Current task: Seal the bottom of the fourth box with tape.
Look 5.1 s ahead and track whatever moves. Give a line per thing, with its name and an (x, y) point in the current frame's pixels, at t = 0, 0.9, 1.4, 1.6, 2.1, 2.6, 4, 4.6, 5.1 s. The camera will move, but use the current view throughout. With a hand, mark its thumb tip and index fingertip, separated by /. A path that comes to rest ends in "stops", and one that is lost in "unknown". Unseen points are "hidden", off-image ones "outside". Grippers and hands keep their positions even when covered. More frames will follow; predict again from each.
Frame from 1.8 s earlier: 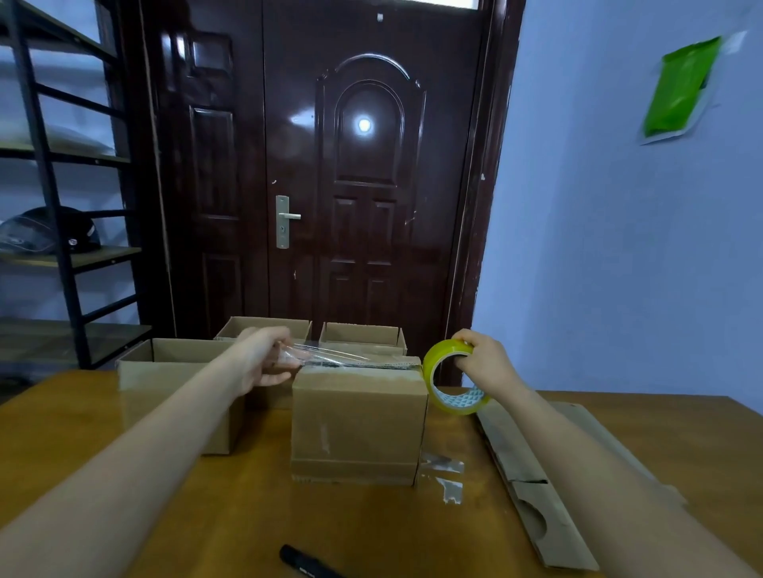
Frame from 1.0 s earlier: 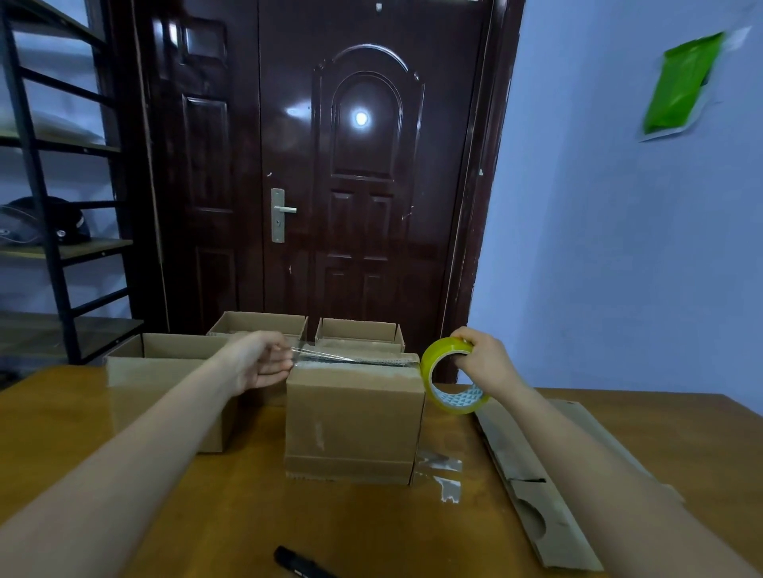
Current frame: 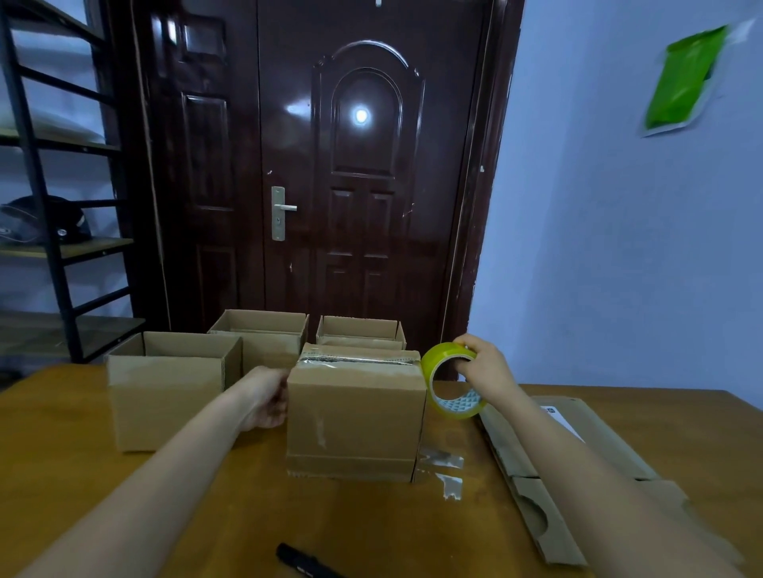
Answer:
plain brown cardboard box: (355, 416) (337, 424) (323, 428) (322, 429) (330, 438) stops
yellowish roll of clear tape: (454, 380) (439, 389) (426, 395) (424, 397) (429, 403) (433, 431) (421, 452) stops
black pen-shaped cutter: (311, 564) (311, 564) (311, 564) (311, 564) (311, 564) (311, 564) (322, 573) (466, 403) (454, 411)
left hand: (294, 369)/(300, 387) (283, 318)/(285, 317) (339, 358)/(342, 343) (343, 359)/(342, 345) (391, 382)/(393, 357) (400, 426)/(400, 361) (393, 430)/(397, 384) stops
right hand: (455, 363)/(448, 356) (444, 372)/(437, 366) (431, 382)/(426, 375) (432, 382)/(427, 375) (434, 387)/(431, 379) (430, 406)/(423, 401) outside/(344, 572) (459, 402)/(451, 402) (443, 404)/(432, 396)

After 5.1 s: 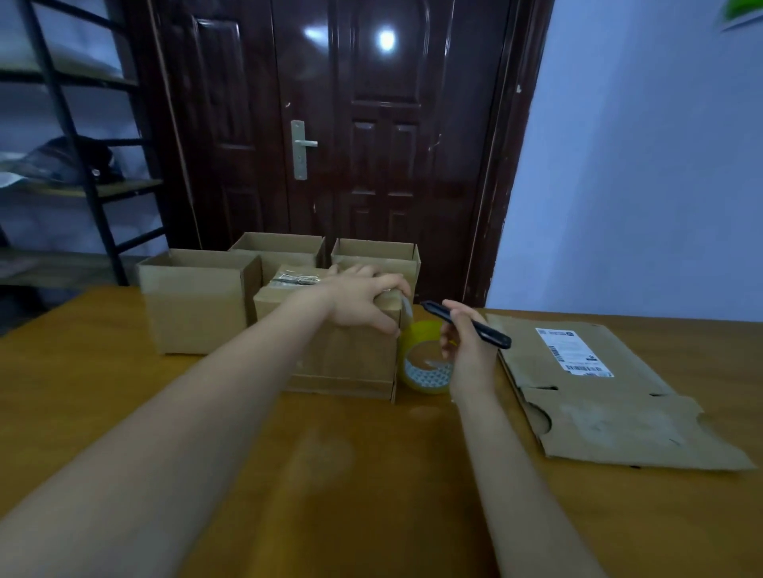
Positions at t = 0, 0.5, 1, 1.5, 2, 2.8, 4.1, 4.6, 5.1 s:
yellowish roll of clear tape: (427, 356) (427, 356) (427, 356) (427, 356) (427, 356) (418, 359) (428, 358) (436, 381) (386, 426)
black pen-shaped cutter: (465, 324) (458, 321) (457, 328) (377, 431) (346, 472) stops
left hand: (400, 330)/(410, 293) (402, 330)/(411, 295) (404, 332)/(412, 297) (405, 334)/(413, 299) (404, 335)/(413, 299) (403, 331)/(411, 299) (409, 332)/(404, 313) (410, 319)/(415, 296) (367, 286)/(361, 256)
right hand: (452, 313)/(441, 305) (445, 311)/(442, 315) (447, 319)/(442, 329) (354, 433)/(371, 432) (350, 390)/(371, 414) (408, 319)/(412, 305) (435, 317)/(425, 310) (451, 333)/(440, 323) (334, 405)/(327, 419)

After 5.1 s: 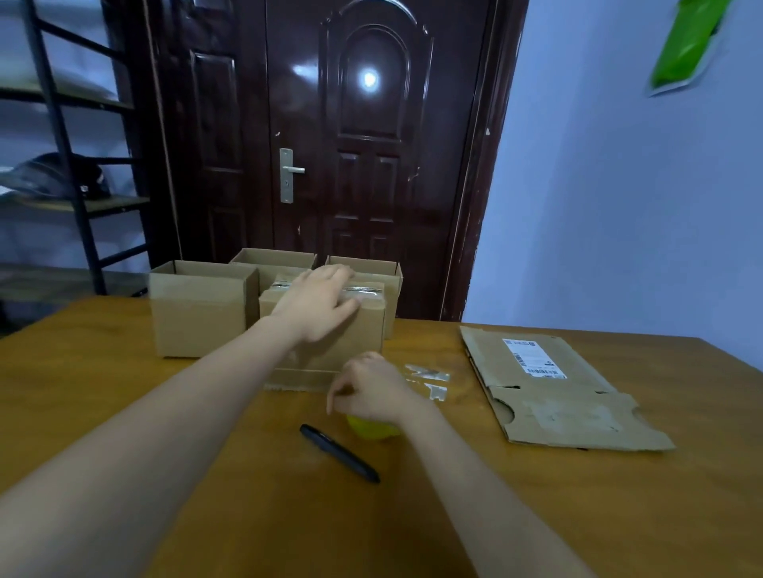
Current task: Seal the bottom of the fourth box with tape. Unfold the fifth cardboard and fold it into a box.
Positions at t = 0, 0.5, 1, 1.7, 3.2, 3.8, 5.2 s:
plain brown cardboard box: (324, 340) (322, 336) (322, 337) (321, 334) (352, 251) (315, 325) (308, 321)
yellowish roll of clear tape: (374, 416) (359, 432) (360, 433) (366, 430) stops
left hand: (361, 292)/(355, 268) (321, 275)/(311, 260) (328, 273)/(318, 258) (289, 268)/(267, 272) (300, 273)/(288, 254) (284, 355)/(260, 329) (456, 343)/(444, 334)
right hand: (330, 394)/(323, 407) (306, 435)/(291, 447) (294, 411)/(280, 444) (381, 265)/(388, 275) (404, 305)/(410, 260) (357, 343)/(364, 328) (522, 356)/(519, 349)

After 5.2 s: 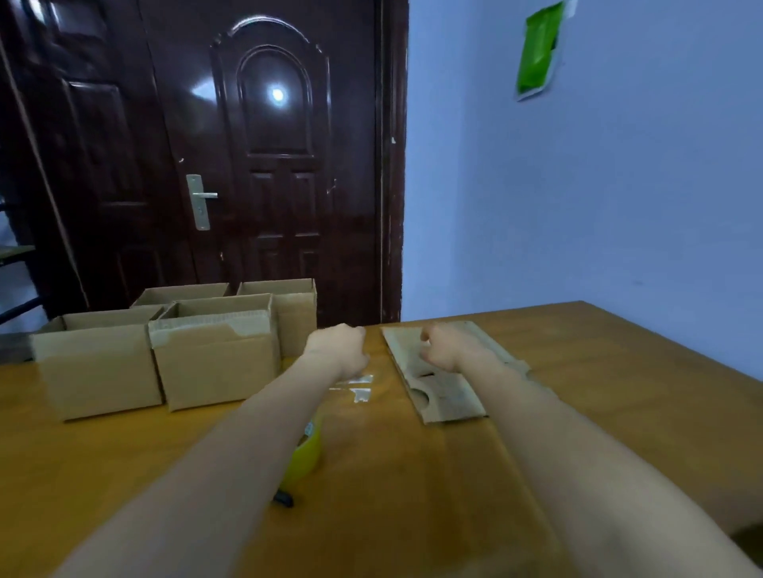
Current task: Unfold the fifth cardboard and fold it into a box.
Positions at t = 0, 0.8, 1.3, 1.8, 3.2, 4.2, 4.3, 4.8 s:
cardboard box with white shipping label: (451, 371) (457, 369) (424, 329) (342, 328) (391, 343) (394, 337) (393, 334) (387, 335)
left hand: (363, 347)/(353, 340) (429, 394)/(419, 390) (386, 335)/(376, 301) (307, 288)/(328, 263) (332, 271)/(323, 261) (333, 276)/(348, 260) (342, 276)/(362, 265) (348, 282)/(360, 283)
right hand: (423, 347)/(422, 341) (498, 391)/(519, 376) (461, 376)/(474, 375) (429, 309)/(478, 298) (451, 299)/(445, 301) (479, 281)/(466, 278) (470, 278)/(454, 297) (439, 276)/(459, 295)

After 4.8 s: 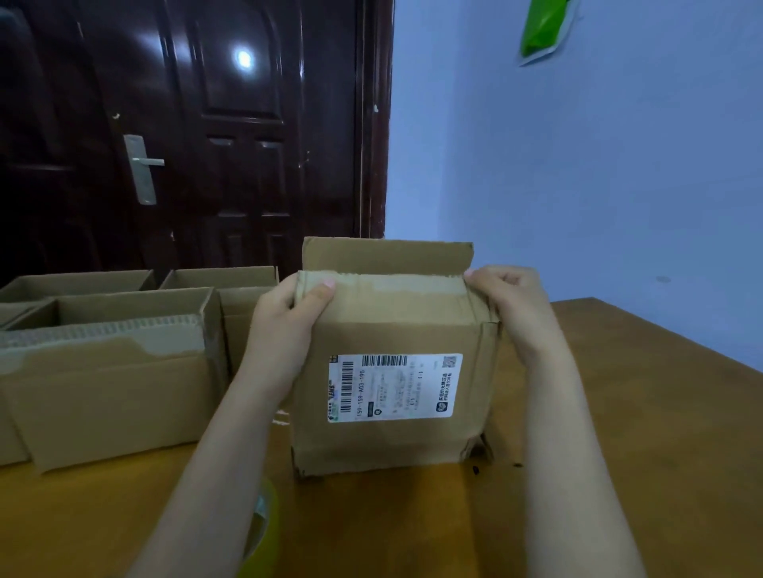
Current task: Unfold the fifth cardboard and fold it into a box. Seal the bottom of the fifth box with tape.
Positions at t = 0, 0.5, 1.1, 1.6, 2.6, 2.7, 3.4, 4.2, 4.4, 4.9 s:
yellowish roll of clear tape: (261, 528) (261, 528) (261, 528) (261, 528) (261, 528) (261, 528) (215, 541) (210, 546) (203, 549) (193, 527)
cardboard box with white shipping label: (391, 364) (386, 369) (387, 373) (385, 373) (389, 379) stops
left hand: (327, 274)/(345, 277) (322, 286)/(284, 231) (322, 288)/(336, 291) (314, 277)/(330, 282) (181, 395)/(182, 411) (161, 431)/(156, 451) (145, 577)/outside outside (120, 574)/outside (96, 515)/(115, 513)
right hand: (464, 268)/(498, 297) (441, 282)/(470, 237) (446, 287)/(439, 295) (446, 296)/(438, 302) (282, 405)/(273, 404) (235, 458)/(229, 448) outside (175, 568)/outside (172, 561)/outside (229, 523)/(258, 486)

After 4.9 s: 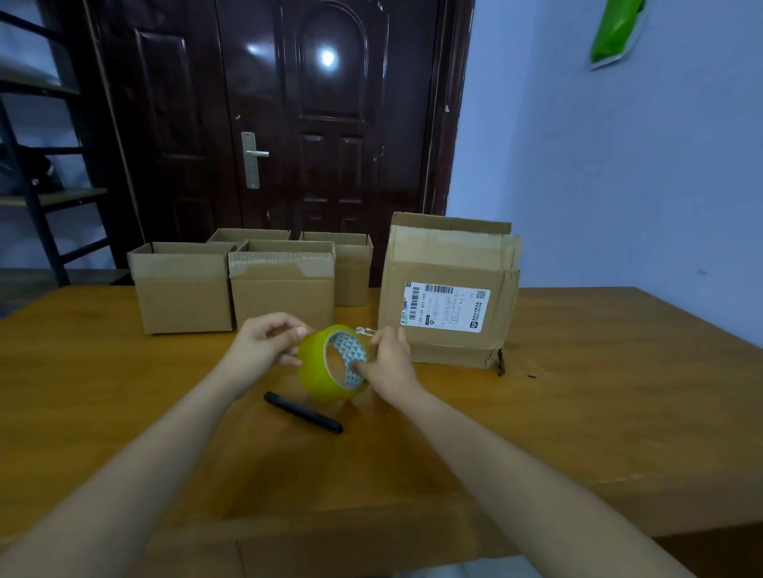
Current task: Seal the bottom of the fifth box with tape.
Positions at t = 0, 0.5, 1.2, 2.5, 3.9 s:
yellowish roll of clear tape: (333, 364) (376, 294) (467, 153) (574, 151) (606, 219)
left hand: (304, 332)/(310, 334) (315, 283)/(330, 281) (421, 168)/(419, 163) (400, 140)/(400, 135) (406, 214)/(412, 220)
right hand: (353, 363)/(369, 346) (394, 281)/(383, 278) (472, 124)/(473, 82) (606, 117)/(603, 123) (637, 185)/(613, 174)

